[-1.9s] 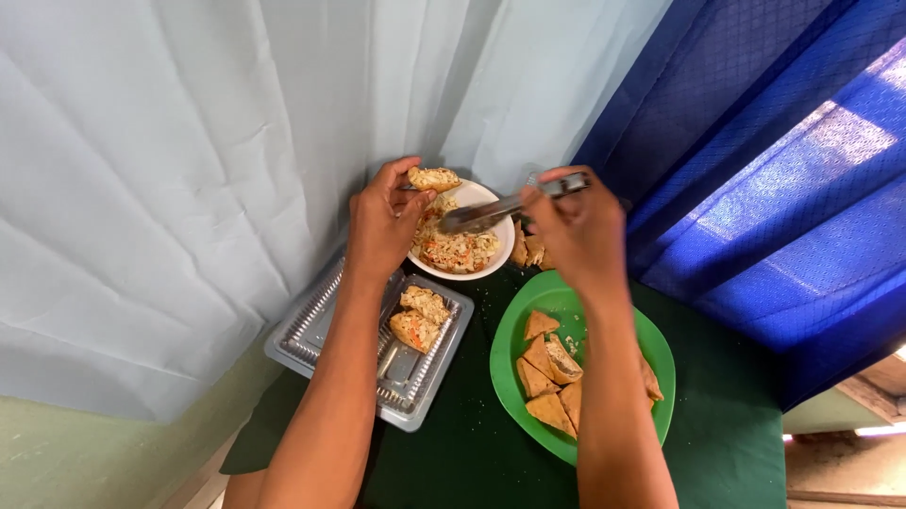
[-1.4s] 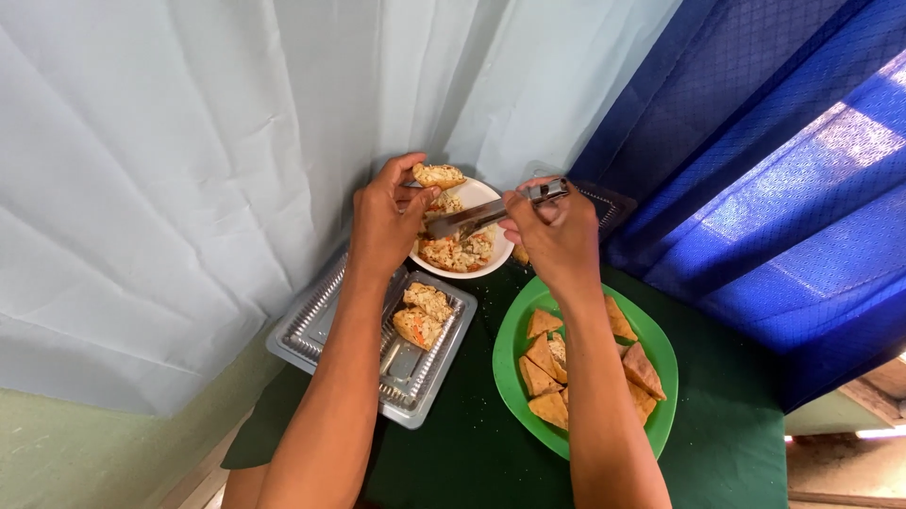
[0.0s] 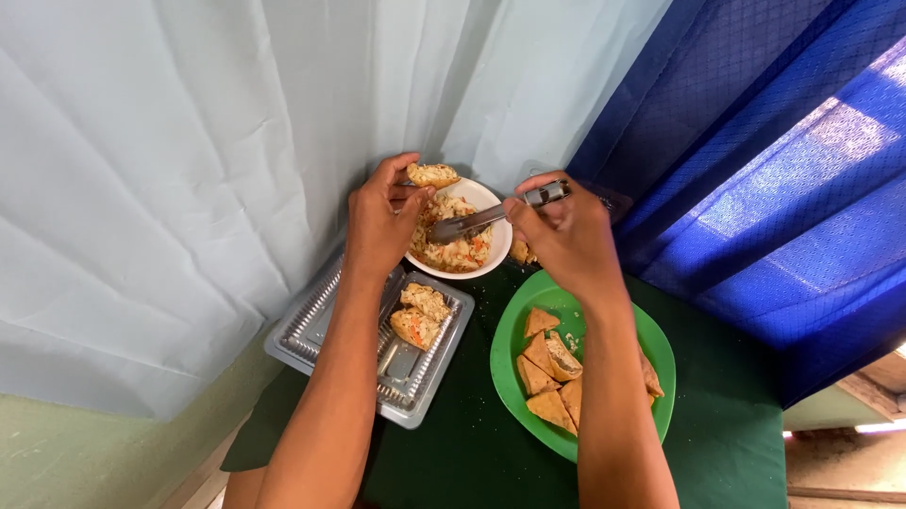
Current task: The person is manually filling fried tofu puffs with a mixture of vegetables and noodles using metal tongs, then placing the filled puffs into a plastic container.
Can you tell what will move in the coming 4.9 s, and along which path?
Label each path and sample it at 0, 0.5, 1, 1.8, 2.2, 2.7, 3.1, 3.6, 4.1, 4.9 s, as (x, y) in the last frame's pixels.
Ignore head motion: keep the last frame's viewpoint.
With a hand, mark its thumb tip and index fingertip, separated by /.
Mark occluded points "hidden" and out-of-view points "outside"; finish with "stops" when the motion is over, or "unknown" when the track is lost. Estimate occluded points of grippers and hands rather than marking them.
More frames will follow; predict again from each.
metal tongs: (495, 213) (522, 204) (523, 200) (535, 181) (542, 188) (526, 201) (510, 197) (535, 211) (511, 194) (536, 195)
right hand: (507, 209)/(518, 194) (529, 206)/(536, 191) (538, 207)/(545, 189) (549, 172)/(557, 163) (560, 185)/(568, 170) (539, 205)/(545, 189) (527, 201)/(532, 188) (555, 213)/(559, 197) (529, 201)/(531, 183) (549, 200)/(555, 184)

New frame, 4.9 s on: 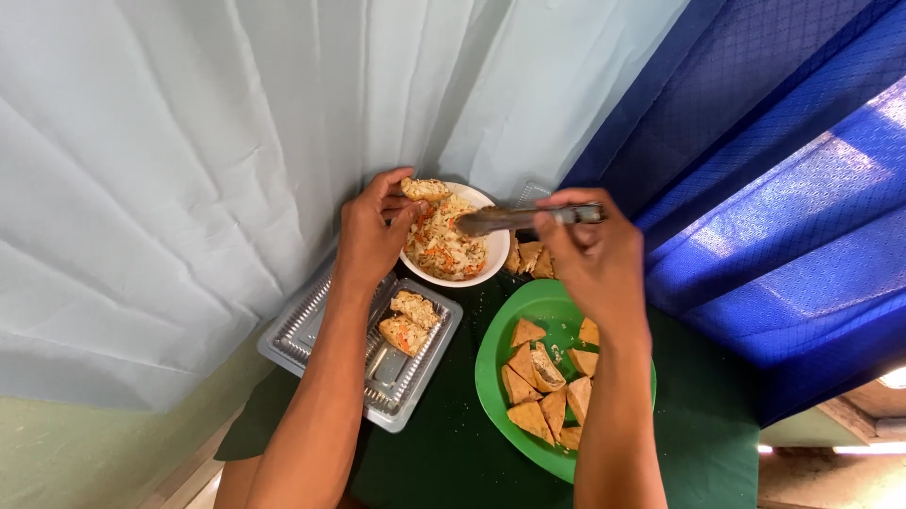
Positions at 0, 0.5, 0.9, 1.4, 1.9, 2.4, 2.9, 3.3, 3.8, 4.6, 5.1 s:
metal tongs: (527, 218) (556, 213) (522, 209) (523, 214) (522, 213) (475, 225) (507, 215) (501, 220) (531, 207) (553, 189) (538, 198)
stuffed fried tofu puff: (425, 189) (426, 197) (429, 194) (429, 193) (427, 190) (423, 188) (425, 189) (426, 190) (427, 190) (459, 207) (469, 233)
left hand: (423, 206)/(409, 173) (424, 211)/(414, 177) (427, 210)/(414, 179) (429, 207)/(412, 176) (427, 207)/(412, 176) (423, 204)/(408, 174) (423, 207)/(407, 174) (424, 206)/(408, 174) (425, 207)/(411, 176) (453, 228)/(449, 193) (467, 245)/(470, 213)
right hand: (538, 224)/(545, 208) (575, 204)/(586, 191) (541, 206)/(553, 196) (537, 206)/(549, 194) (543, 205)/(554, 198) (481, 217)/(491, 215) (519, 211)/(525, 201) (516, 220)/(523, 207) (552, 198)/(560, 194) (605, 170)/(595, 190) (576, 179)/(577, 190)

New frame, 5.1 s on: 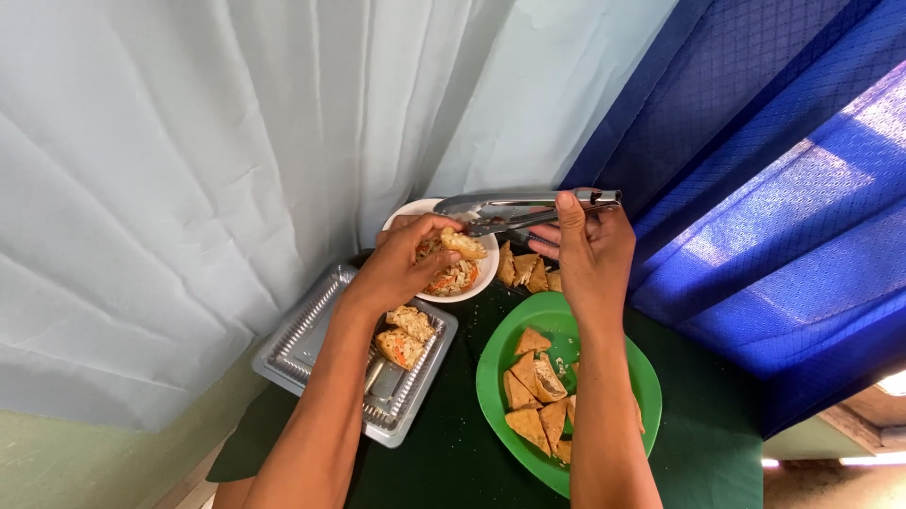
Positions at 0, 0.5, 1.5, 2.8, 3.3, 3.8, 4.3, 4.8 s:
metal tongs: (528, 209) (536, 217) (523, 224) (533, 227) (501, 235) (495, 240) (496, 239) (497, 226)
stuffed fried tofu puff: (462, 245) (423, 217) (421, 211) (425, 215) (427, 215) (426, 213) (427, 212) (421, 203)
left hand: (459, 256)/(463, 225) (421, 231)/(415, 203) (418, 222)/(409, 192) (424, 229)/(410, 202) (425, 228)/(413, 202) (421, 227)/(411, 200) (424, 226)/(412, 197) (422, 219)/(406, 193)
right hand: (564, 189)/(565, 201) (560, 197)/(565, 208) (539, 222)/(549, 207) (550, 220)/(556, 217) (515, 228)/(524, 226) (504, 238)/(512, 231) (504, 236)/(513, 229) (510, 220)/(518, 213)

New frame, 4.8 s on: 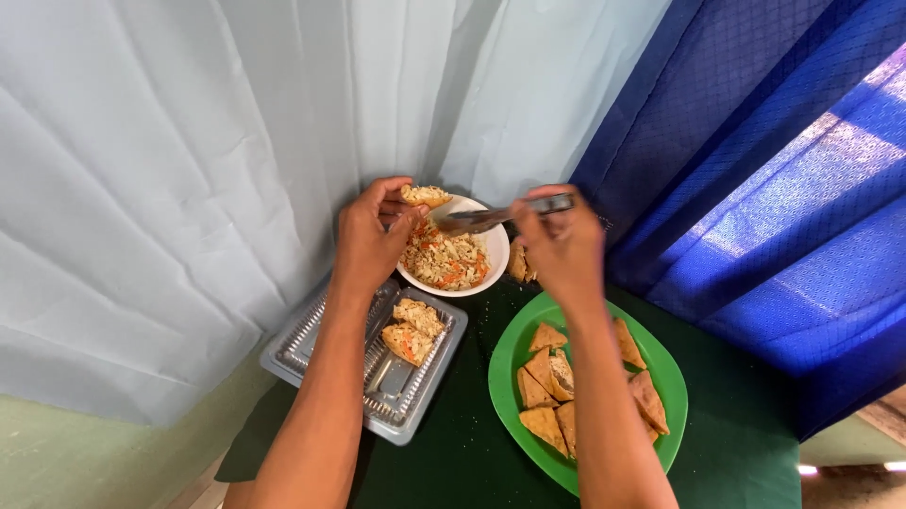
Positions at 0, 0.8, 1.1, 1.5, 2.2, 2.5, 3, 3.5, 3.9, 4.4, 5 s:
metal tongs: (503, 215) (488, 224) (463, 231) (495, 247) (488, 222) (495, 222) (519, 208) (500, 216) (545, 207) (555, 201) (507, 216)
right hand: (516, 207)/(524, 201) (491, 235)/(493, 214) (474, 237)/(478, 220) (505, 234)/(512, 233) (497, 224)/(502, 209) (500, 221)/(506, 205) (530, 209)/(537, 197) (507, 216)/(516, 200) (555, 201)/(565, 184) (575, 192)/(586, 178) (516, 209)/(527, 193)

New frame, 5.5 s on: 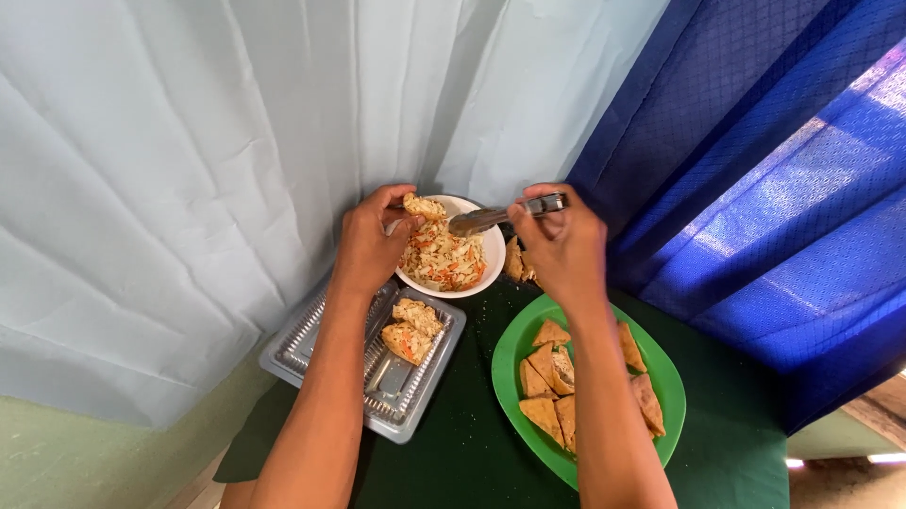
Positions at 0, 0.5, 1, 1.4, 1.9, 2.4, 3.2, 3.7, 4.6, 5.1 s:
metal tongs: (505, 213) (547, 204) (576, 200) (566, 202) (564, 195) (542, 201) (531, 212) (544, 193) (522, 208) (516, 210)
stuffed fried tofu puff: (423, 206) (430, 206) (425, 202) (416, 207) (427, 214) (431, 217) (420, 206) (429, 211) (435, 221) (432, 220)
left hand: (417, 221)/(415, 191) (421, 219)/(419, 188) (424, 217)/(412, 186) (415, 220)/(404, 191) (422, 232)/(420, 197) (426, 234)/(419, 197) (417, 222)/(406, 192) (425, 230)/(414, 193) (435, 240)/(424, 206) (438, 239)/(427, 207)
right hand: (516, 215)/(528, 197) (559, 201)/(567, 188) (592, 191)/(601, 179) (578, 194)/(589, 181) (594, 183)/(604, 171) (571, 190)/(582, 176) (544, 203)/(554, 192) (575, 180)/(587, 172) (558, 192)/(558, 196) (554, 196)/(552, 210)

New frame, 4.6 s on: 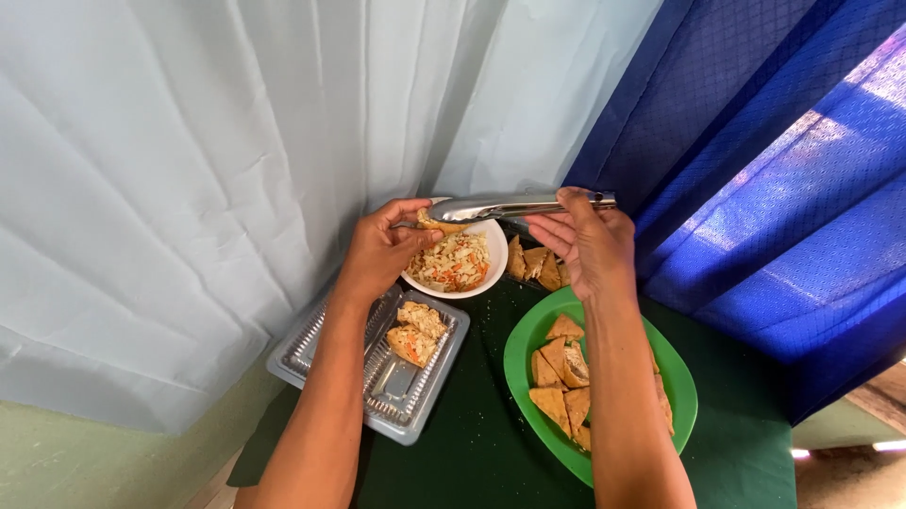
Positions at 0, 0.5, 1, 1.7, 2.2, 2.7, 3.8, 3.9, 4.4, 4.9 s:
metal tongs: (521, 206) (515, 209) (551, 204) (498, 229) (459, 306) (439, 314) (461, 283) (464, 277) (472, 277) (472, 277)
stuffed fried tofu puff: (436, 222) (433, 221) (430, 217) (434, 215) (418, 256) (367, 315) (368, 318) (369, 318) (378, 329) (370, 366)
left hand: (436, 241)/(425, 207) (439, 239)/(428, 208) (426, 235)/(414, 204) (429, 233)/(416, 200) (416, 268)/(397, 264) (369, 330)/(350, 300) (370, 336)/(347, 303) (371, 336)/(349, 303) (372, 347)/(350, 298) (364, 384)/(358, 343)
right hand: (556, 190)/(556, 194) (552, 194)/(551, 208) (581, 186)/(586, 189) (510, 245)/(523, 218) (531, 260)/(537, 265) (452, 326)/(449, 324) (480, 333)/(484, 322) (497, 328)/(501, 316) (475, 341)/(471, 332) (415, 374)/(426, 347)

